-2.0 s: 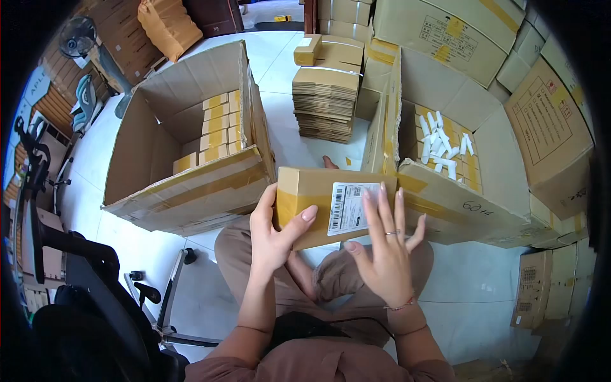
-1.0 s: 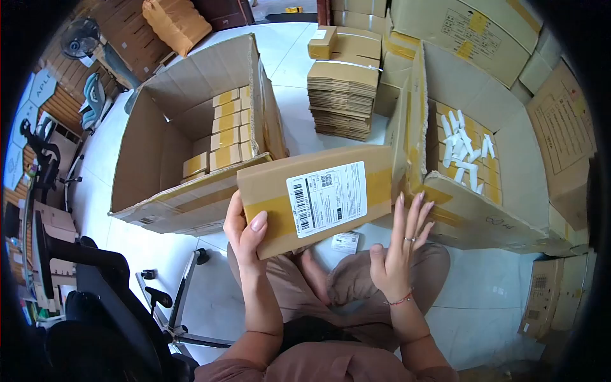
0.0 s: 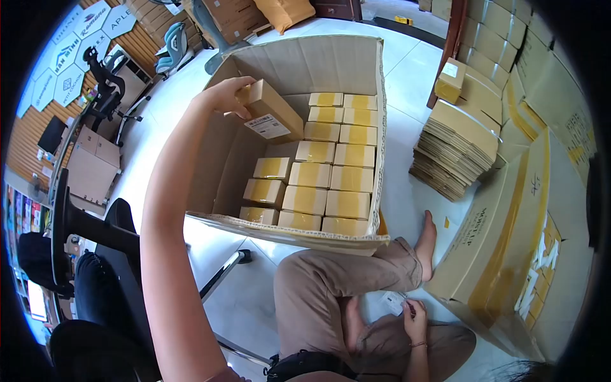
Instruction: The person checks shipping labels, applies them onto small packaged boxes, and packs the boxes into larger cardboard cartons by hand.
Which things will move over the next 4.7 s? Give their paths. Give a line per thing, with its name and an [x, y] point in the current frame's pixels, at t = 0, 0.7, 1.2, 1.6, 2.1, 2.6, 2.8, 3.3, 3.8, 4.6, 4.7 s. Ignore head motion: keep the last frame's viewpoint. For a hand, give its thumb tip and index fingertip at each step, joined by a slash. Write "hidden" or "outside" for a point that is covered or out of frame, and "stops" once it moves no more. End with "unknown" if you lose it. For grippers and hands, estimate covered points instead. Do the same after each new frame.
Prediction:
small taped cardboard box: [271, 113] [277, 150] [282, 143] [282, 143] [283, 147] [285, 150] [281, 152] stops
white shipping label: [394, 302] [395, 301] [397, 300] [395, 301] [395, 301] [396, 300] [397, 297] [408, 302] [426, 348] [440, 365] [441, 365]
left hand: [244, 117]/[255, 84] [261, 163]/[280, 138] [267, 155]/[252, 150] [294, 145]/[274, 125] [292, 152]/[277, 137] [289, 147]/[279, 133] [270, 128]/[265, 112] [367, 346]/[379, 329] [398, 358]/[401, 345] outside/[404, 376] outside/[406, 378]
right hand: [406, 305]/[407, 303] [406, 300]/[408, 296] [402, 301]/[409, 293] [400, 301]/[405, 296] [400, 301]/[404, 295] [399, 297]/[406, 293] [397, 296]/[407, 291] [414, 301]/[425, 297] [431, 361]/[446, 340] outside/[463, 362] outside/[463, 362]

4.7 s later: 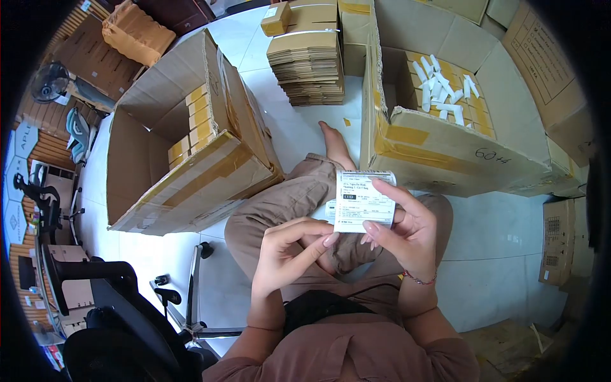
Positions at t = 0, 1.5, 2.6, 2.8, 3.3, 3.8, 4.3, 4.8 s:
white shipping label: [365, 202] [365, 210] [330, 198] [356, 208] [383, 210] [385, 205] hidden hidden
white label backing paper: hidden hidden hidden [250, 178] [429, 3] [460, 78] stops
left hand: [329, 239]/[331, 231] [327, 246]/[330, 237] [298, 197]/[296, 191] [224, 182]/[223, 177] [477, 43]/[480, 27] [461, 138]/[473, 118] [422, 111]/[438, 87] [427, 153]/[455, 147]
right hand: [371, 228]/[376, 181] [370, 235]/[378, 185] [373, 206]/[366, 205] [392, 203]/[384, 203] [399, 209]/[392, 210] [397, 206]/[391, 205] [389, 218]/[383, 213] [393, 209]/[383, 205]

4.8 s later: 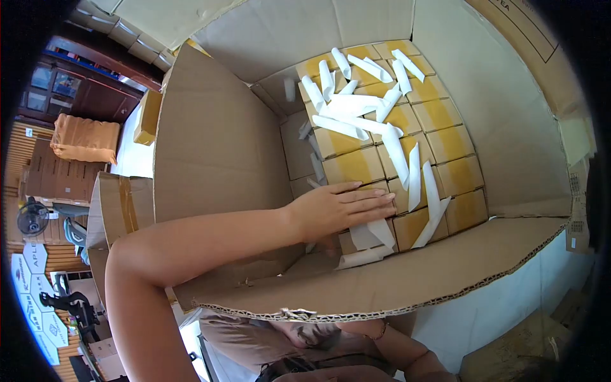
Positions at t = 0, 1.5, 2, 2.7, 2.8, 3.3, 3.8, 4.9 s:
small taped cardboard box: [363, 202] [356, 201] [227, 241] [169, 375] outside outside [190, 380] [127, 371]
white shipping label: hidden [311, 316] [303, 310] outside outside outside [199, 377] outside
left hand: [347, 234]/[390, 213] [343, 211]/[369, 204] [178, 287]/[131, 198] outside/[128, 354] outside/[153, 362] outside/[161, 362] outside/[165, 365] outside/[125, 373]
right hand: [323, 308]/[315, 301] [320, 313]/[319, 308] [317, 306]/[316, 304] outside outside outside outside/[204, 356] outside/[119, 340]

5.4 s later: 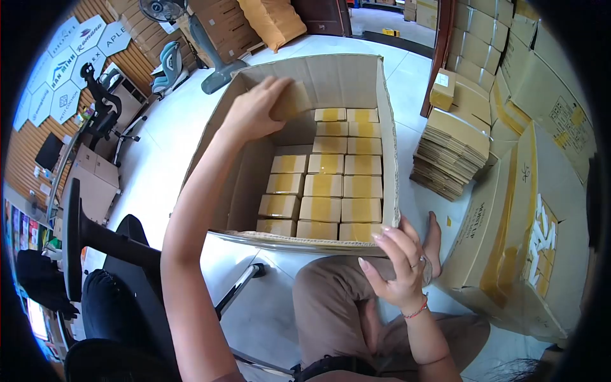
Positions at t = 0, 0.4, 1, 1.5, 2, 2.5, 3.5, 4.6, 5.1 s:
small taped cardboard box: [289, 101] [301, 143] [296, 146] [296, 146] [296, 146] [296, 146] hidden hidden hidden
white shipping label: [404, 298] [404, 298] [404, 298] [404, 298] [406, 297] [407, 297] [459, 332] stops
left hand: [285, 119]/[288, 81] [290, 154]/[305, 132] [273, 149]/[262, 158] [332, 109]/[332, 91] [404, 300]/[404, 293] [401, 305]/[394, 302] [444, 358]/[451, 349] [437, 364]/[444, 360] [441, 366]/[446, 361]
right hand: [367, 259]/[377, 236] [366, 252]/[372, 236] [364, 263]/[370, 251] [407, 294]/[419, 273] [417, 300]/[425, 303] [419, 299]/[421, 305] [474, 355]/[480, 338] [470, 364]/[484, 336] [472, 359]/[487, 331]

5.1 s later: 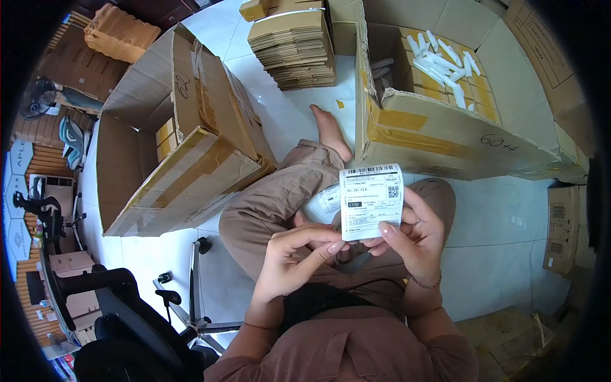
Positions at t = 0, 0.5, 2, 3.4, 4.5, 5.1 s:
small taped cardboard box: hidden hidden [498, 90] [414, 107] [324, 231] [321, 225]
white shipping label: [371, 202] [359, 203] [402, 203] [390, 202] [341, 243] [338, 230]
left hand: [337, 248]/[340, 238] [336, 246]/[337, 239] [506, 3]/outside [425, 116]/[424, 89] [259, 231]/[253, 196] [288, 227]/[262, 195]
right hand: [385, 224]/[392, 181] [374, 223]/[385, 176] [436, 192]/[428, 197] [411, 197]/[402, 197] [381, 266]/[386, 259] [305, 277]/[321, 209]

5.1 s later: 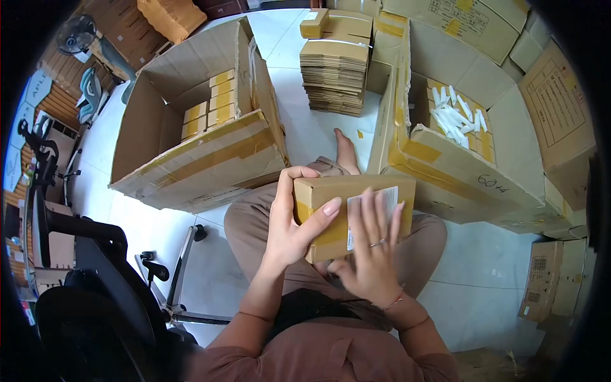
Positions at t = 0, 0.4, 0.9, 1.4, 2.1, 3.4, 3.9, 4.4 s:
small taped cardboard box: [351, 216] [329, 202] [124, 123] [185, 83] [198, 98] [229, 89] stops
white shipping label: [372, 216] [341, 206] [139, 124] hidden hidden hidden hidden hidden
white shipping label: [340, 216] [340, 216] [340, 216] [340, 216] [338, 216] [384, 204] [376, 208] [385, 200]
left hand: [337, 204]/[315, 176] [290, 190]/[278, 165] [108, 181]/[85, 162] [182, 95]/[188, 70] [190, 96]/[189, 91] [347, 233]/[347, 220] [348, 234]/[347, 228] [353, 224]/[353, 218]
right hand: [336, 254]/[359, 200] [374, 211]/[396, 173] [355, 221]/[360, 204] [350, 216]/[354, 207] [345, 214]/[350, 214] [398, 216]/[403, 188] [390, 228]/[413, 179] [394, 220]/[419, 174]

